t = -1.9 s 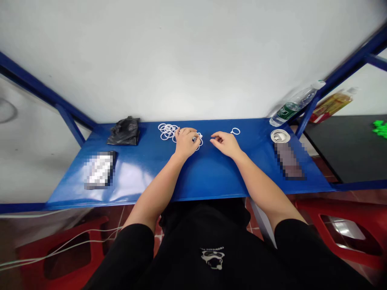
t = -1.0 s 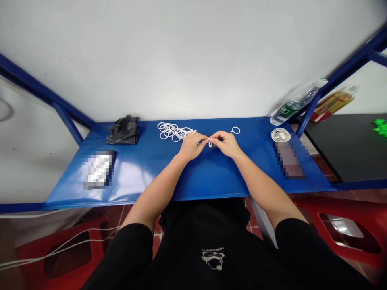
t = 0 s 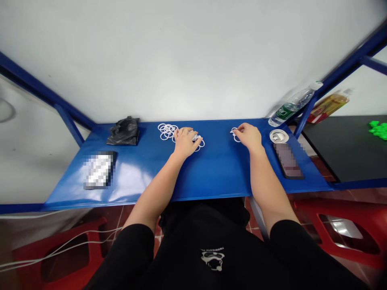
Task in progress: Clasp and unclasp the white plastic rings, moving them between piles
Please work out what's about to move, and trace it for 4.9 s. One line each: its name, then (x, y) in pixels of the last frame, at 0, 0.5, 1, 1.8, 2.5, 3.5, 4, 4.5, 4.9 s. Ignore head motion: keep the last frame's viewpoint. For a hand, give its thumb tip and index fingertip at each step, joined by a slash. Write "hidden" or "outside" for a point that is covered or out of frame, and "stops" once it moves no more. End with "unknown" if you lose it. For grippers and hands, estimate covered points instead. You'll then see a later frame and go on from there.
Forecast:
white plastic ring: (201, 143) (202, 147) (205, 147) (208, 142) (208, 143) (235, 132) stops
white plastic ring: hidden hidden hidden hidden hidden (199, 142) (200, 141) (205, 142) (209, 143)
left hand: (201, 138)/(199, 135) (203, 142)/(202, 142) (204, 141)/(200, 146) (208, 141)/(209, 139) (207, 140)/(208, 140) (201, 140)/(200, 137) (198, 140)/(199, 142) (206, 138)/(208, 139) (207, 139)/(209, 140)
right hand: (234, 131)/(236, 132) (206, 149)/(204, 143) (209, 146)/(209, 146) (210, 139)/(209, 134) (208, 141)/(208, 137) (237, 131)/(236, 129) (212, 140)/(211, 140) (209, 140)/(207, 139) (210, 140)/(210, 141)

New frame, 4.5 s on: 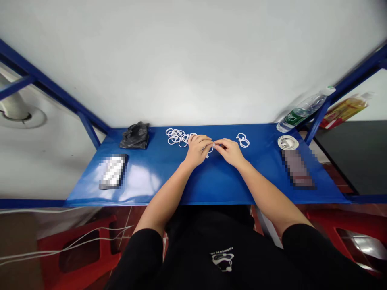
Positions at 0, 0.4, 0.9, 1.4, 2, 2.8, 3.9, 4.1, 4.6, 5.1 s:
white plastic ring: (210, 148) (214, 150) (212, 152) (213, 151) (223, 140) (234, 139) stops
white plastic ring: hidden hidden hidden hidden (206, 148) (206, 150) (212, 148) (212, 148) (212, 147) (227, 143)
left hand: (211, 144)/(213, 145) (212, 145)/(214, 146) (215, 146)/(216, 148) (215, 144)/(215, 147) (208, 147)/(207, 145) (204, 149)/(208, 147) (212, 144)/(212, 145) (212, 144)/(212, 145) (212, 143)/(212, 146) (205, 143)/(204, 140)
right hand: (214, 146)/(212, 145) (215, 146)/(215, 147) (213, 148)/(216, 149) (214, 147)/(216, 147) (228, 139)/(225, 134) (213, 150)/(210, 145) (214, 144)/(211, 144) (215, 145)/(212, 146) (216, 144)/(212, 144) (226, 139)/(224, 139)

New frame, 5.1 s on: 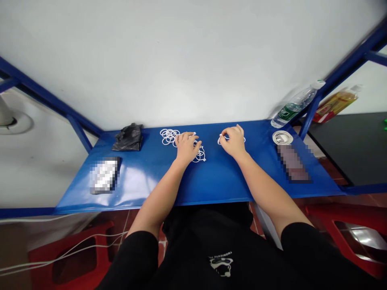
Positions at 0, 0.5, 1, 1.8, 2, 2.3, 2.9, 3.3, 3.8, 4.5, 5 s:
white plastic ring: hidden (197, 147) (204, 145) (208, 147) (209, 147) (208, 148) (212, 146) (226, 141) stops
left hand: (200, 141)/(199, 138) (196, 147)/(199, 145) (203, 142)/(203, 143) (207, 143)/(208, 143) (207, 143)/(207, 145) (207, 143)/(207, 145) (206, 142)/(208, 141) (210, 153)/(210, 149) (210, 152)/(210, 150) (208, 145)/(210, 143) (209, 145)/(211, 144)
right hand: (221, 136)/(219, 136) (222, 136)/(221, 134) (207, 146)/(205, 145) (209, 143)/(206, 143) (211, 142)/(208, 142) (209, 143)/(209, 146) (210, 141)/(210, 143) (228, 130)/(232, 129) (214, 147)/(211, 148) (210, 143)/(207, 142) (210, 143)/(209, 145)

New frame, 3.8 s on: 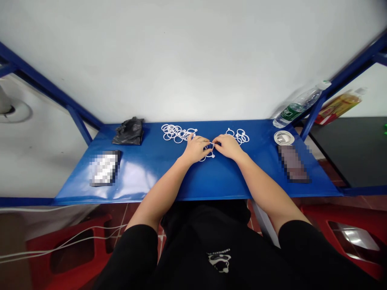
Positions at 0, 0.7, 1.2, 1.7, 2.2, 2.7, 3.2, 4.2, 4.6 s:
white plastic ring: (210, 147) (210, 143) (210, 141) (237, 128) hidden hidden hidden hidden hidden
white plastic ring: (209, 154) (209, 154) (209, 154) (209, 154) (207, 152) (211, 142) (209, 141) (234, 133) hidden
left hand: (211, 149)/(212, 147) (210, 142)/(211, 141) (211, 142)/(213, 141) (213, 154)/(212, 147) (210, 152)/(211, 153) (212, 141)/(214, 139) (211, 141)/(212, 141) (206, 142)/(206, 137) (205, 145)/(204, 144)
right hand: (215, 144)/(212, 145) (212, 140)/(209, 139) (212, 140)/(211, 142) (236, 131)/(234, 131) (225, 134)/(223, 133) (213, 141)/(211, 142) (213, 140)/(209, 141) (232, 135)/(233, 136) (220, 137)/(222, 138)

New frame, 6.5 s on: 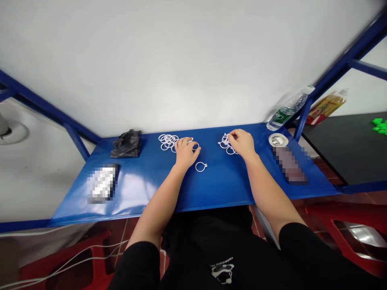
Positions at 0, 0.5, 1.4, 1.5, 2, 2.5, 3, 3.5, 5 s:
white plastic ring: (227, 139) (230, 139) (220, 145) (219, 143) (218, 139) hidden hidden hidden hidden
white plastic ring: (195, 146) (199, 146) (207, 146) (206, 146) (205, 148) (207, 150) (207, 147) (232, 135) hidden
left hand: (199, 147)/(198, 145) (198, 148)/(199, 150) (206, 150)/(207, 152) (206, 150)/(207, 152) (204, 151)/(204, 153) (209, 150)/(209, 148) (207, 148)/(208, 149) (198, 150)/(199, 149) (206, 148)/(207, 142)
right hand: (230, 135)/(228, 138) (231, 136)/(232, 139) (225, 145)/(224, 144) (224, 144)/(224, 144) (224, 143)/(223, 139) (211, 150)/(208, 149) (210, 147)/(209, 149) (230, 134)/(228, 134) (209, 149)/(207, 148)

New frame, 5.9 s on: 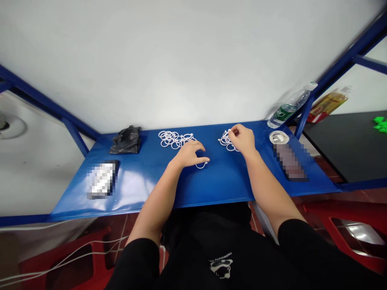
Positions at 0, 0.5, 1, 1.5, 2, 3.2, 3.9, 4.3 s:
white plastic ring: (201, 164) (201, 149) (207, 142) (209, 146) (233, 137) hidden hidden hidden
white plastic ring: hidden hidden hidden hidden (193, 142) (209, 147) (209, 151) (212, 143)
left hand: (209, 160)/(207, 153) (207, 148)/(207, 147) (208, 145)/(209, 146) (208, 145)/(209, 146) (194, 141)/(190, 137) (213, 151)/(212, 141) (209, 144)/(208, 148) (206, 144)/(205, 142)
right hand: (229, 131)/(229, 133) (213, 144)/(214, 144) (210, 145)/(207, 145) (210, 146)/(210, 149) (233, 135)/(235, 138) (213, 140)/(210, 142) (209, 143)/(209, 146) (213, 140)/(211, 140)

